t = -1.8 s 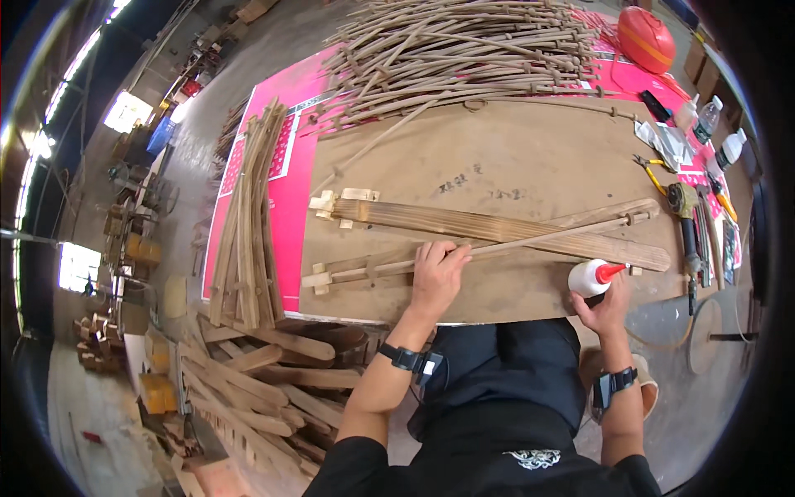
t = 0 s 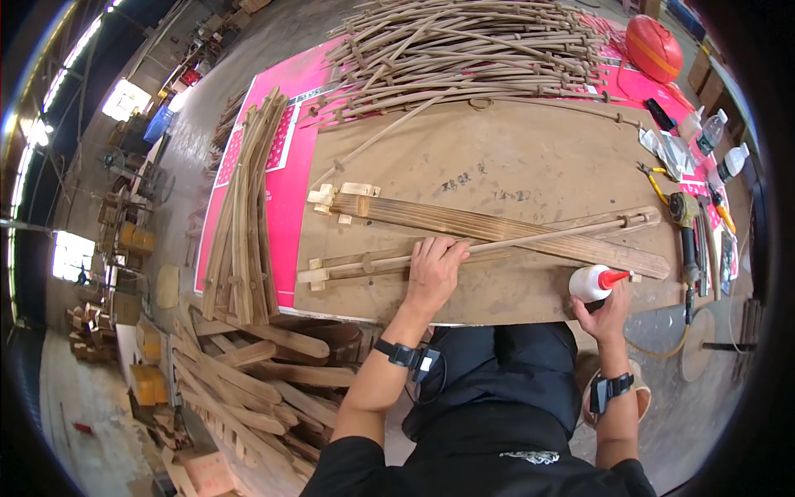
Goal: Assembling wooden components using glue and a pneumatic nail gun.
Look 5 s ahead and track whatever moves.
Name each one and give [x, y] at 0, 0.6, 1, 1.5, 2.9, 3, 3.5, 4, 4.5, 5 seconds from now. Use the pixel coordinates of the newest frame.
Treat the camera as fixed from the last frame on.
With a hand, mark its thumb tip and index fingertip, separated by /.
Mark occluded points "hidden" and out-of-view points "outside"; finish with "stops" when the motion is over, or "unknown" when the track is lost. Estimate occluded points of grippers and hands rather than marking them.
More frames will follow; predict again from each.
white glue bottle with red nozzle: [593, 282] [590, 283] [591, 284] [643, 298] [656, 263] [655, 260] [654, 255] [655, 252] [657, 250] [626, 276]
long thin wooden rod: [487, 246] [485, 246] [502, 243] [516, 236] [511, 233] [510, 233] [509, 235] [508, 235] [510, 235] [501, 239]
left hand: [464, 255]/[467, 244] [466, 259]/[465, 242] [466, 258]/[471, 240] [448, 253]/[456, 238] [448, 250]/[456, 236] [448, 251]/[456, 236] [448, 252]/[459, 237] [452, 253]/[459, 239] stops
right hand: [576, 298]/[599, 275] [574, 299]/[599, 272] [572, 303]/[593, 279] [624, 319]/[645, 290] [646, 271]/[671, 255] [646, 268]/[670, 252] [647, 262]/[669, 248] [648, 258]/[669, 244] [651, 256]/[672, 242] [619, 287]/[643, 261]

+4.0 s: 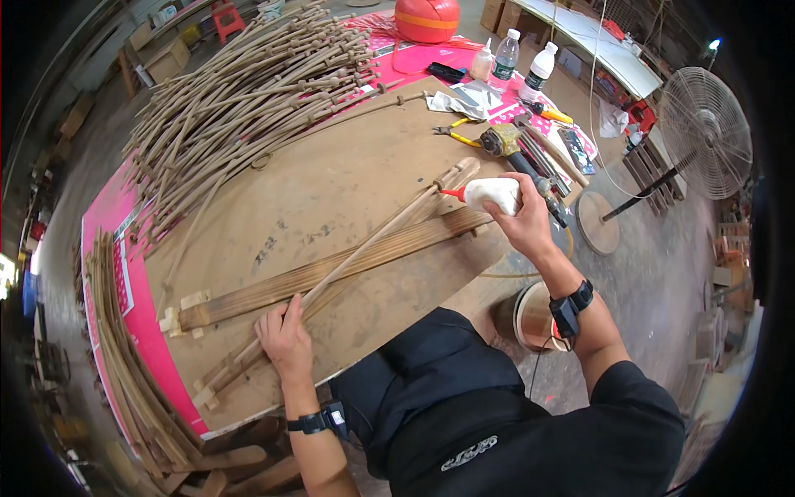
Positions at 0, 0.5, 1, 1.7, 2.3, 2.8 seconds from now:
white glue bottle with red nozzle: [489, 195] [491, 193] [467, 238] [422, 244] [370, 307] [281, 349]
long thin wooden rod: [339, 268] [341, 267] [334, 276] [326, 284] [321, 287] [298, 273]
left hand: [300, 312]/[297, 297] [299, 312]/[299, 295] [302, 312]/[301, 297] [304, 309]/[304, 293] [316, 308]/[312, 287] [318, 295]/[294, 272]
right hand: [484, 205]/[501, 179] [486, 202]/[503, 176] [465, 252]/[477, 214] [420, 261]/[429, 223] [378, 327]/[373, 282] [290, 364]/[273, 328]

